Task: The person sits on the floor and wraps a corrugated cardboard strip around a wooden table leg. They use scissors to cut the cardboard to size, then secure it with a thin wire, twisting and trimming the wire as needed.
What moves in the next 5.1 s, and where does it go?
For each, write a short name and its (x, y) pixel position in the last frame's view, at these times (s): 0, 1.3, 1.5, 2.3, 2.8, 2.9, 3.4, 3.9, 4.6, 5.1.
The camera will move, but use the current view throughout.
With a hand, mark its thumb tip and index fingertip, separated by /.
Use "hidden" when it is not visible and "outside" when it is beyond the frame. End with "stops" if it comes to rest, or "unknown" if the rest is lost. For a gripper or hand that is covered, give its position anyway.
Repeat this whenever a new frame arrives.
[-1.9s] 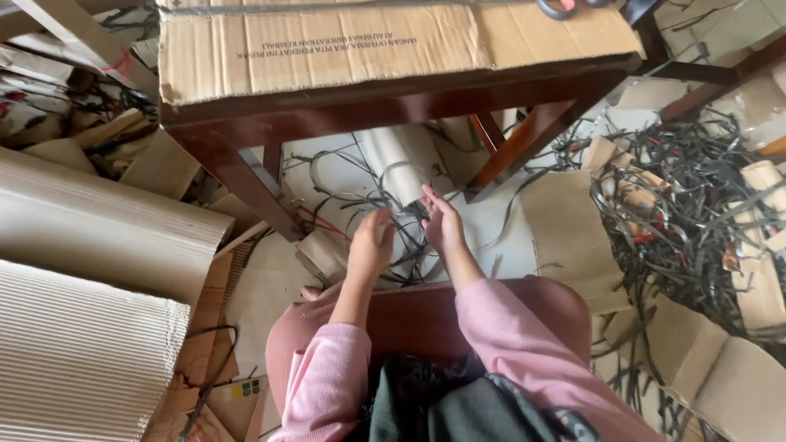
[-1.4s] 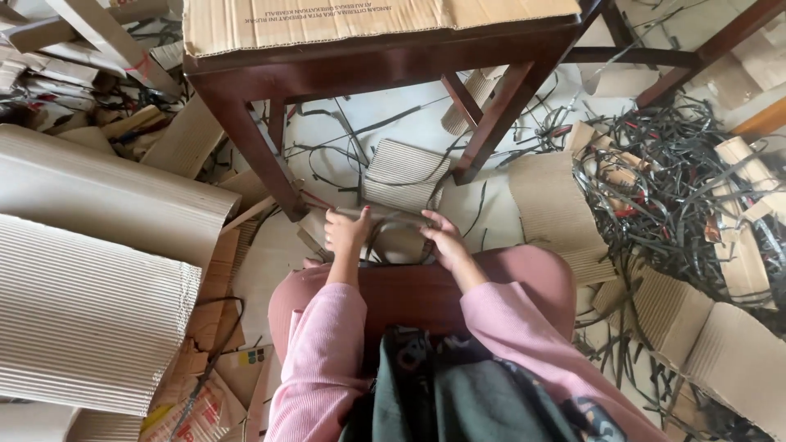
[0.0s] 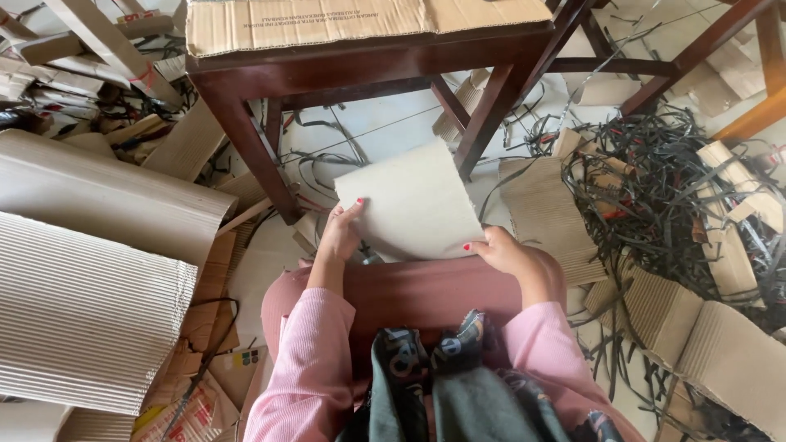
long corrugated cardboard strip: (549, 219) (549, 219) (549, 219) (580, 212) (588, 115) (571, 116) (501, 194) (504, 181) (497, 147) (404, 219)
left hand: (362, 198)/(362, 195) (393, 222)/(390, 203) (368, 214)/(358, 196) (366, 221)/(350, 200) (365, 220)/(347, 200) (366, 219)/(349, 201) (379, 226)/(360, 208) (378, 228)/(359, 209) (385, 236)/(355, 207) (390, 235)/(371, 193)
right hand: (467, 248)/(478, 253) (459, 202)/(471, 179) (499, 214)/(509, 213) (521, 198)/(542, 198) (551, 184)/(569, 169) (524, 187)/(536, 177) (474, 209)/(472, 197) (507, 170)/(491, 187) (464, 169)/(466, 167) (438, 191)/(411, 176)

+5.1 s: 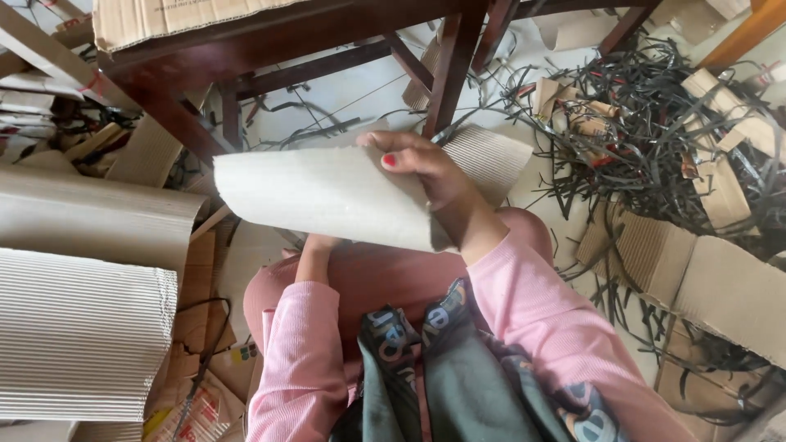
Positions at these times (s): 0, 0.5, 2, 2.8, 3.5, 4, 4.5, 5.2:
long corrugated cardboard strip: (350, 196) (462, 138) (482, 99) (450, 76) (325, 134) (328, 137) (325, 133) (350, 152)
left hand: (370, 215)/(345, 175) (383, 198)/(381, 194) (404, 182)/(370, 178) (366, 169)/(330, 137) (291, 179)/(275, 175) (286, 184)/(272, 180) (278, 195)/(265, 190) (267, 182)/(260, 194)
right hand: (390, 162)/(362, 150) (604, 103)/(580, 91) (549, 24)/outside (529, 49)/(550, 32) (413, 139)/(425, 112) (431, 158)/(453, 145) (441, 164)/(455, 149) (473, 164)/(481, 159)

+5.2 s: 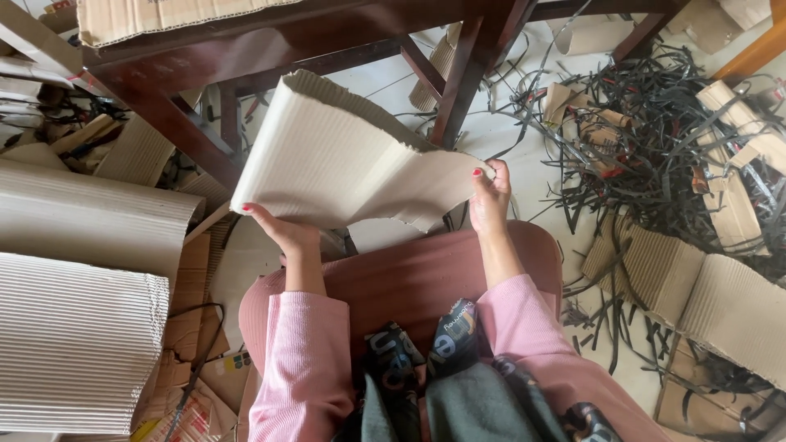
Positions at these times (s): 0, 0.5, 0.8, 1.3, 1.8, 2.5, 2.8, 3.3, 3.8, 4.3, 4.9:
long corrugated cardboard strip: (350, 157) (352, 165) (343, 171) (363, 192) (363, 199) (375, 206) (371, 200) (364, 201) (364, 204) (373, 216) (377, 223)
scissors with red and black handles: hidden hidden outside outside outside outside outside (514, 208) (467, 211) (483, 207) (456, 221)
left hand: (260, 187)/(253, 198) (261, 182)/(257, 185) (280, 179)/(280, 183) (305, 176)/(309, 183) (313, 177)/(314, 193) (326, 177)/(325, 184) (319, 169)/(319, 175) (307, 164)/(307, 168) (312, 169)/(311, 171) (335, 186)/(330, 184) (345, 194)/(336, 192)
right hand: (478, 172)/(487, 167) (473, 172)/(481, 162) (433, 182)/(457, 141) (358, 170)/(344, 123) (356, 154)/(339, 133) outside outside/(469, 13) (616, 244)/(520, 252) (561, 235)/(493, 259) (558, 188)/(519, 256) (494, 212)/(499, 267)

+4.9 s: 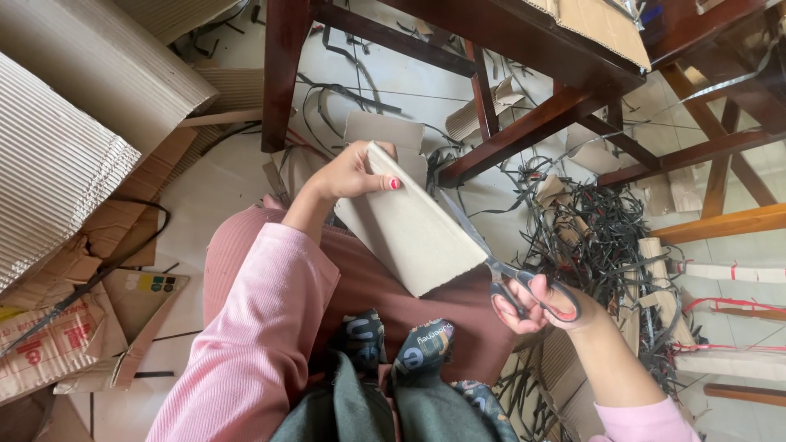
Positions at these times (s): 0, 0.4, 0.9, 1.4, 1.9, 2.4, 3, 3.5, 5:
long corrugated cardboard strip: (415, 227) (415, 230) (417, 238) (427, 241) (427, 242) (435, 258) (427, 251) (426, 257) (410, 173)
scissors with red and black handles: (494, 263) (499, 264) (494, 255) (504, 255) (487, 244) (484, 250) (465, 230) (452, 225) outside
left hand: (402, 186)/(391, 179) (406, 186)/(394, 179) (416, 202)/(404, 191) (424, 206)/(415, 193) (419, 209)/(406, 199) (433, 226)/(443, 195) (427, 221)/(428, 201) (432, 225)/(427, 208) (373, 131)/(322, 104)
right hand: (541, 273)/(509, 319) (532, 270)/(527, 317) (515, 255)/(514, 301) (522, 252)/(522, 308) (543, 257)/(539, 302) (521, 250)/(510, 303) (506, 232)/(491, 289) (476, 220)/(479, 268) (460, 180)/(478, 168)

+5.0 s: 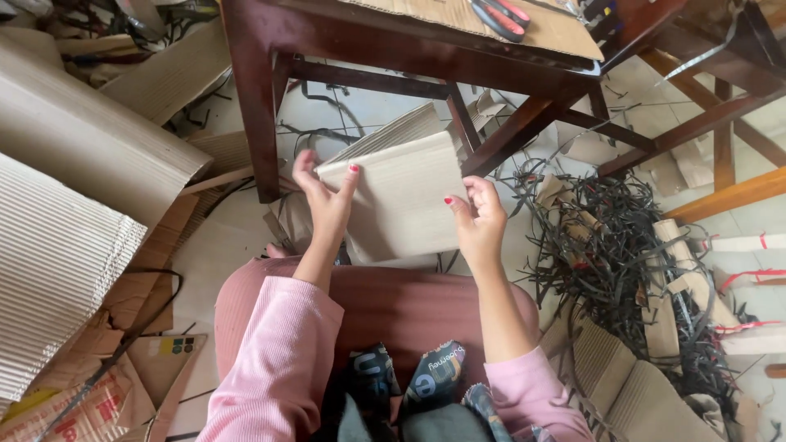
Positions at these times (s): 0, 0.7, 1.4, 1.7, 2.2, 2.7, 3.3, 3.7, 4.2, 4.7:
long corrugated cardboard strip: (399, 199) (428, 253) (445, 319) (438, 302) (438, 307) (438, 305) (460, 316) (451, 303) (451, 275) (500, 162)
ragged corrugated cardboard piece: (399, 129) (403, 171) stops
left hand: (357, 167)/(306, 150) (371, 247)/(351, 239) (407, 348)/(410, 344) (403, 345)/(395, 323) (378, 317)/(353, 312) (383, 306)/(367, 293) (410, 332)/(395, 314) (424, 282)/(387, 293) (410, 243)/(402, 235) (514, 198)/(460, 134)
right hand: (448, 197)/(464, 183) (476, 261)/(474, 249) (444, 358)/(442, 351) (447, 369)/(466, 347) (483, 333)/(479, 334) (482, 339)/(480, 315) (498, 349)/(503, 345) (498, 306)/(504, 313) (476, 303)/(478, 254) (474, 200)/(526, 196)

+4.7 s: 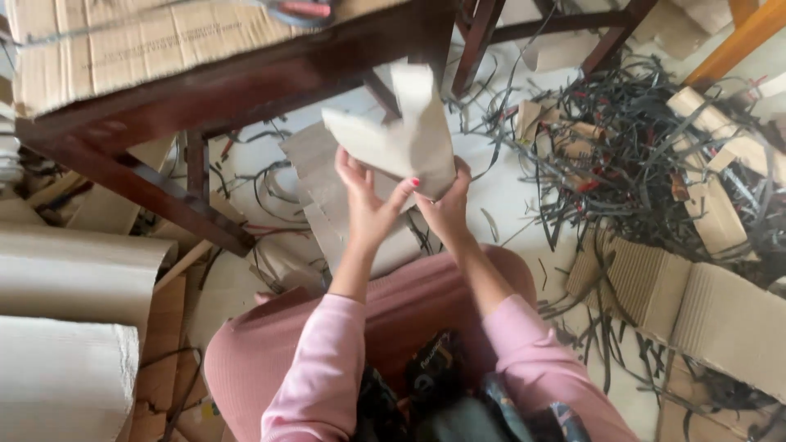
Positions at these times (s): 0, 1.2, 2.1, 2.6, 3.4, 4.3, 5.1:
long corrugated cardboard strip: (405, 141) (412, 114) (418, 109) (422, 107) (408, 200) (407, 203) (419, 184)
left hand: (420, 178)/(341, 137) (389, 151)/(379, 142) (441, 125)/(402, 103) (443, 129)/(415, 119) (424, 230)/(397, 184) (436, 222)/(409, 191) (438, 204)/(415, 168)
right hand: (411, 183)/(455, 159) (401, 167)/(452, 130) (409, 152)/(432, 126) (402, 148)/(428, 111) (389, 220)/(407, 205) (284, 154)/(273, 137) (216, 7)/outside

